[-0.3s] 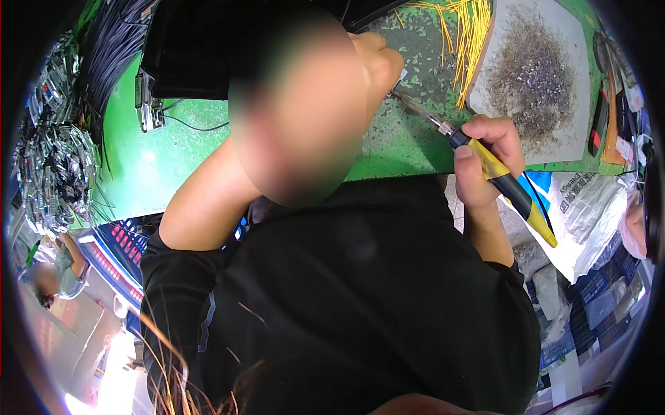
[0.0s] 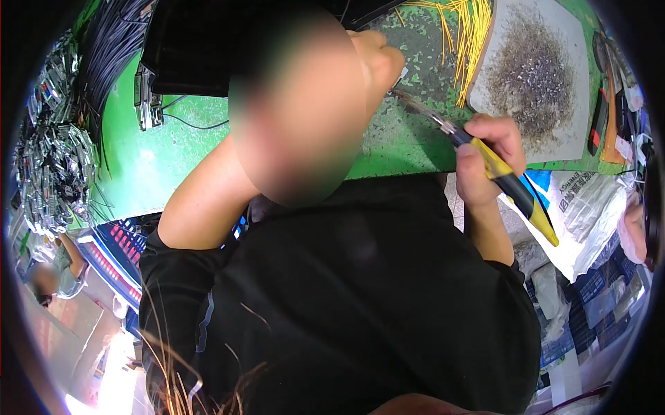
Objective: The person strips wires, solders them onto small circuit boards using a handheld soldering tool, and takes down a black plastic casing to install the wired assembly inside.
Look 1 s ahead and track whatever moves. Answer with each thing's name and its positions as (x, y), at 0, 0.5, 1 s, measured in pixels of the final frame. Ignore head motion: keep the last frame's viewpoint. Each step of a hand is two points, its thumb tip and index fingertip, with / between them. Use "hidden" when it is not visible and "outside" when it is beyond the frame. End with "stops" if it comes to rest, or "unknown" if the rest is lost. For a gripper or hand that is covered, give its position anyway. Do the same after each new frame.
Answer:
yellow and black soldering iron: (490, 166) (486, 143) (485, 98)
small circuit board with wires: (400, 78) (398, 79) (363, 61)
left hand: (377, 79)/(376, 73) (376, 80)/(373, 74) (341, 82)/(348, 23)
right hand: (457, 146)/(469, 130) (450, 133)/(479, 90) (411, 66)/(429, 30)

